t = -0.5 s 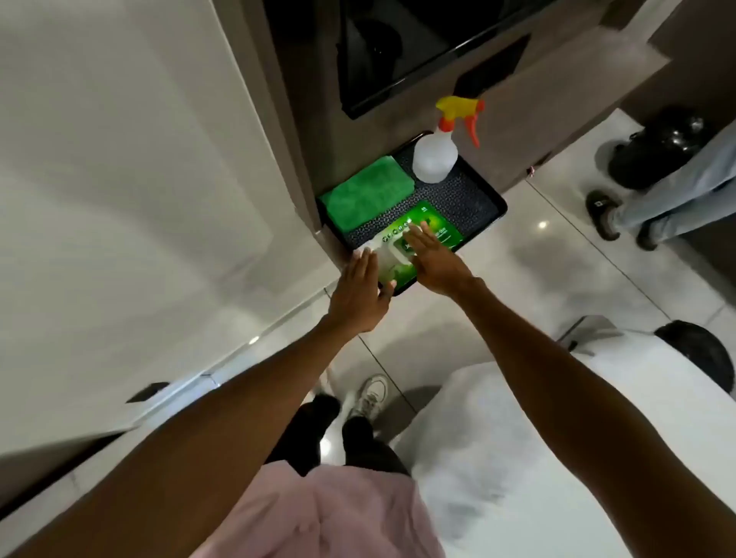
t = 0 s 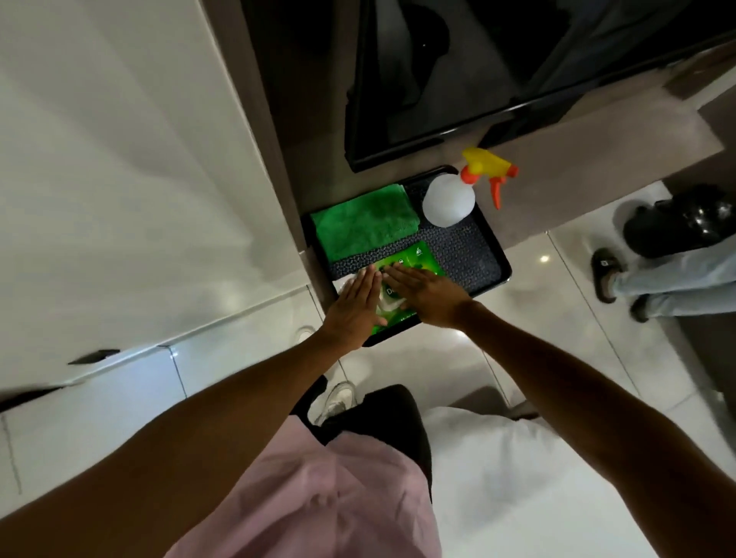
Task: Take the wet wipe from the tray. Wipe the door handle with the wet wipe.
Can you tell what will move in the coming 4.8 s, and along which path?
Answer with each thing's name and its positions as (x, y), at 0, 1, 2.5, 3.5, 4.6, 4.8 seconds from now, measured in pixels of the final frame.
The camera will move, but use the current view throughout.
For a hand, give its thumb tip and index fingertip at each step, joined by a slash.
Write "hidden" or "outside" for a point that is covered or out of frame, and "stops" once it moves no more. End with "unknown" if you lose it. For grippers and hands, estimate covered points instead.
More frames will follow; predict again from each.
white wet wipe: hidden hidden (433, 256) (152, 365) outside outside
left hand: (386, 320)/(375, 272) (385, 321)/(368, 267) (396, 308)/(395, 296) (153, 373)/(168, 360) unknown
right hand: (411, 302)/(388, 272) (404, 289)/(400, 279) (444, 255)/(442, 254) (158, 378)/(147, 353) outside outside

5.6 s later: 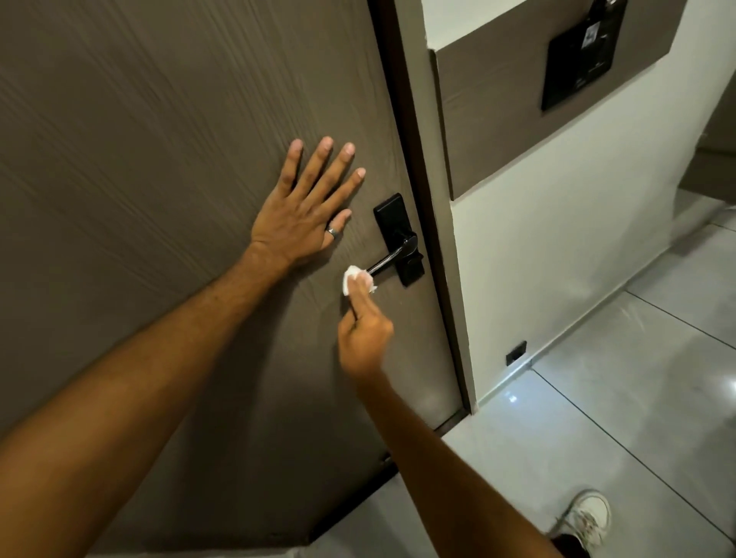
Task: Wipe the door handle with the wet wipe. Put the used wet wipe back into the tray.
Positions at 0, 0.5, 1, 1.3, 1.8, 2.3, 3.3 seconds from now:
white wet wipe: (357, 280) (410, 259) (408, 243) (361, 279) (482, 268) outside outside
left hand: (350, 208)/(361, 160) (348, 207)/(358, 160) (349, 209)/(359, 160) (348, 210)/(358, 162) (454, 217)/(453, 201) outside outside
right hand: (352, 306)/(355, 279) (424, 256)/(419, 246) (401, 246)/(413, 235) (362, 297)/(364, 272) (493, 265)/(484, 255) outside outside

